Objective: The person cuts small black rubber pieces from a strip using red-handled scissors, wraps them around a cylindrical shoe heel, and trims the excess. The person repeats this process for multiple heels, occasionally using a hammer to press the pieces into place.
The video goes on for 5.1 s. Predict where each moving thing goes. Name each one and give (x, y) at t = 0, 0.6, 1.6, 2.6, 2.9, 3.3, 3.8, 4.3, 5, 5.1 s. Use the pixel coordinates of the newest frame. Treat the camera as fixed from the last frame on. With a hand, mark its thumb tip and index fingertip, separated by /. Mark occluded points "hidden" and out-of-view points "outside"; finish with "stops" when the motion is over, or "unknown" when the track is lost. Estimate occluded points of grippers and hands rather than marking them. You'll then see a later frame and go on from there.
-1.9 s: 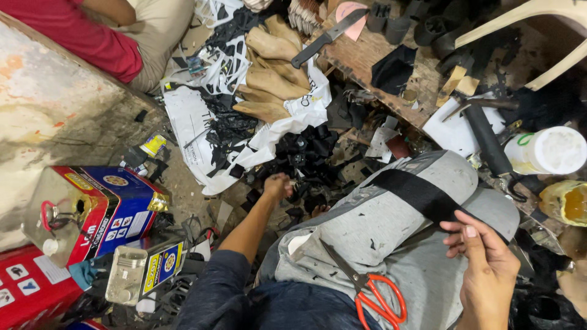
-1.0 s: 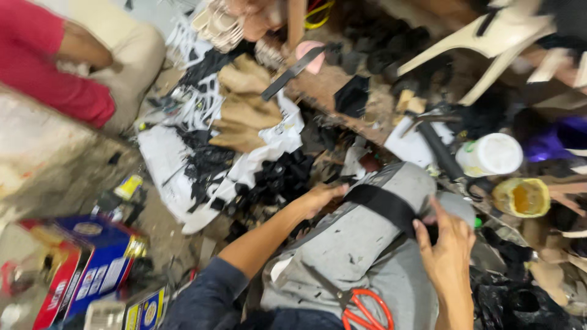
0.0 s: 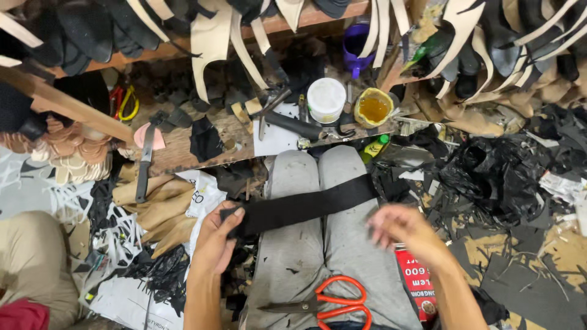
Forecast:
black rubber strip: (305, 207) (313, 215) (378, 175) (465, 172) (469, 176) (463, 174) (463, 174) (454, 174) (448, 165) (450, 176)
dark cylindrical shoe heel: (163, 121) (163, 121) (163, 121) (173, 134) (160, 132) (154, 139) (158, 141) (177, 150) (172, 153) (172, 153)
left hand: (241, 211)/(238, 207) (271, 240)/(275, 226) (188, 135)/(170, 113) (189, 130)/(165, 111) (153, 120)/(160, 115) (161, 119)/(143, 119) (168, 128)/(158, 126) (203, 150)/(165, 131) (201, 227)/(190, 220) (200, 218)/(183, 211)
right hand: (376, 222)/(369, 223) (346, 194)/(323, 185) (387, 184)/(383, 165) (466, 169)/(455, 156) (471, 171)/(459, 162) (468, 178)/(448, 179) (459, 173)/(450, 171) (450, 170)/(442, 166) (441, 173)/(434, 167) (445, 177)/(438, 171)

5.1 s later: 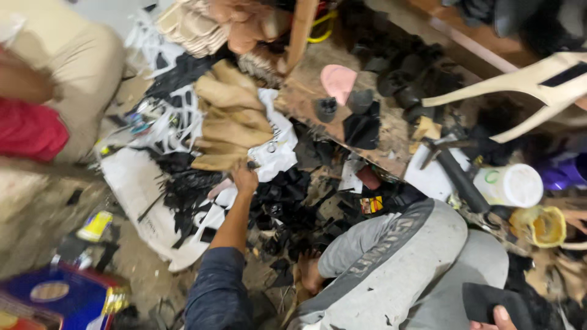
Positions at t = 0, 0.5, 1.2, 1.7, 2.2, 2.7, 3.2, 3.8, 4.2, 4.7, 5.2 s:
black rubber strip: (495, 304) (469, 313) (448, 290) (417, 259) (441, 258) (488, 263) (488, 281) (481, 275) (482, 276) (473, 271) (511, 266)
black-handled knife: hidden hidden (213, 149) (313, 76) (335, 82) stops
dark cylindrical shoe heel: (326, 109) (326, 109) (326, 109) (326, 109) (310, 100) (452, 261) (464, 272) (473, 279) (471, 272) (453, 265) (503, 266)
left hand: (253, 162)/(243, 145) (260, 163)/(255, 144) (194, 186)/(179, 171) (276, 88)/(270, 75) (303, 86)/(289, 71) (407, 241)/(410, 207) (421, 253)/(424, 213) (425, 262)/(425, 217) (424, 261)/(424, 215) (428, 258)/(414, 208) (469, 253)/(449, 201)
right hand: (491, 302)/(485, 291) (471, 318)/(470, 305) (451, 296)/(456, 284) (415, 263)/(417, 251) (443, 261)/(440, 250) (462, 264)/(473, 248) (458, 273)/(472, 267) (450, 267)/(464, 261) (447, 266)/(464, 261) (447, 263)/(457, 261) (496, 255)/(502, 240)

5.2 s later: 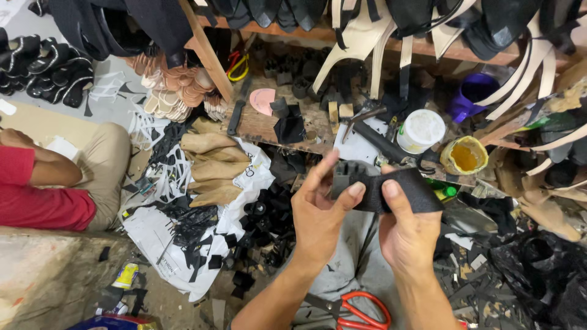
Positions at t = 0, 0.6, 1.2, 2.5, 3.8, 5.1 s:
black rubber strip: (404, 191) (397, 197) (435, 227) (415, 224) (415, 228) (419, 242)
dark cylindrical shoe heel: (347, 182) (355, 201) (351, 202) (351, 206) stops
left hand: (359, 190)/(343, 156) (342, 199)/(351, 178) (352, 223)/(344, 185) (360, 231)/(350, 191) (365, 225)/(349, 179) (357, 228)/(333, 178)
right hand: (391, 186)/(394, 173) (377, 194)/(386, 187) (402, 215)/(418, 216) (372, 215)/(381, 208) (376, 216)/(382, 209) (376, 225)/(395, 214)

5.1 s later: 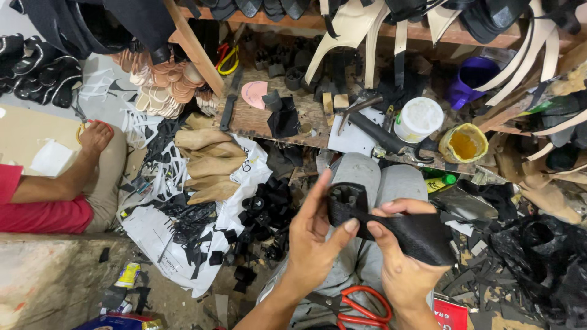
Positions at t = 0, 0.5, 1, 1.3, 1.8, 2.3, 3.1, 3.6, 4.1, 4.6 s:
black rubber strip: (417, 236) (407, 225) (396, 218) (389, 212) (393, 213) (414, 191) (381, 182) (379, 190) stops
red-handled scissors: (335, 303) (335, 303) (335, 303) (335, 303) (335, 303) (335, 303) (410, 260) (415, 262) (400, 247) (397, 249)
dark cylindrical shoe heel: (348, 203) (348, 207) (342, 202) (337, 201) (342, 200) (360, 193) (339, 190) (337, 200) (346, 210) (344, 212)
left hand: (354, 223)/(329, 172) (346, 220)/(332, 179) (345, 205)/(338, 174) (337, 190)/(342, 176) (343, 193)/(346, 178) (343, 187)/(358, 179) (321, 186)/(334, 158) (328, 207)/(337, 173) (339, 223)/(346, 173) (337, 228)/(343, 169)
right hand: (373, 219)/(392, 207) (368, 209)/(375, 203) (362, 202)/(366, 196) (353, 201)/(357, 195) (359, 201)/(364, 194) (446, 181)/(430, 176) (391, 295)/(399, 285) (407, 297)/(423, 259) (389, 279)/(412, 241) (388, 282)/(406, 249)

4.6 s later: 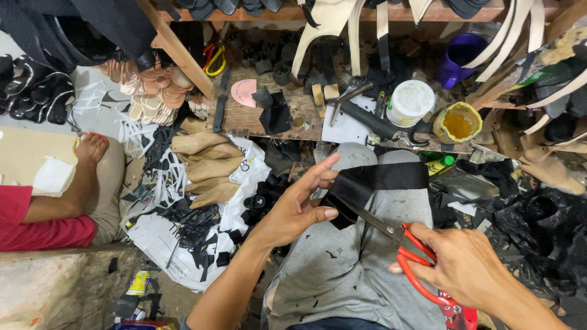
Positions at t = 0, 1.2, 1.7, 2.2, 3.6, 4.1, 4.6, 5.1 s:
red-handled scissors: (397, 234) (364, 299) (364, 299) (370, 300) (371, 214) (375, 213) (366, 219) (368, 220)
dark cylindrical shoe heel: (342, 203) (362, 198) (352, 190) (310, 173) (315, 174) (311, 180) (312, 183) (316, 188)
left hand: (337, 218)/(338, 159) (355, 214)/(357, 185) (332, 187)/(345, 176) (303, 171)/(307, 154) (313, 187)/(303, 162) (317, 192)/(313, 177) (325, 199)/(297, 155) (331, 202)/(289, 160)
right hand: (392, 268)/(408, 233) (364, 213)/(365, 169) (381, 201)/(365, 192) (396, 311)/(396, 298) (359, 240)/(380, 227) (361, 241)/(383, 214) (352, 246)/(382, 215) (356, 249)/(382, 211)

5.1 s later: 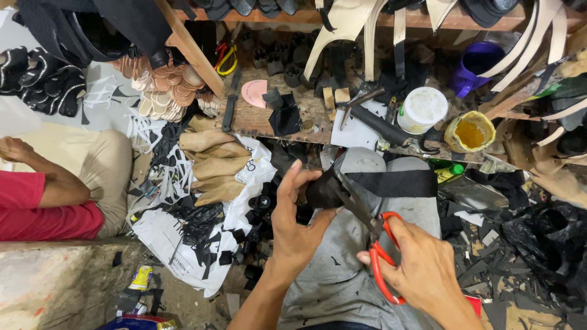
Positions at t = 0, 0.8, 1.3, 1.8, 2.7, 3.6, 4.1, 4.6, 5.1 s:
red-handled scissors: (375, 226) (372, 278) (343, 304) stops
dark cylindrical shoe heel: (324, 192) (309, 187) (355, 218) (358, 214) (375, 206) (359, 199) (356, 202) (356, 192) (352, 194)
left hand: (338, 207)/(298, 163) (325, 207)/(302, 169) (354, 236)/(353, 195) (365, 233)/(348, 200) (386, 224)/(370, 189) (371, 225)/(353, 181) (365, 220)/(350, 185) (360, 209)/(350, 171) (340, 192)/(343, 186)
right hand: (361, 255)/(390, 217) (372, 296)/(376, 283) (379, 204)/(356, 183) (379, 202)/(354, 184) (402, 195)/(379, 178) (378, 189)/(357, 176) (375, 195)/(354, 180) (370, 196)/(360, 171) (356, 216)/(359, 169)

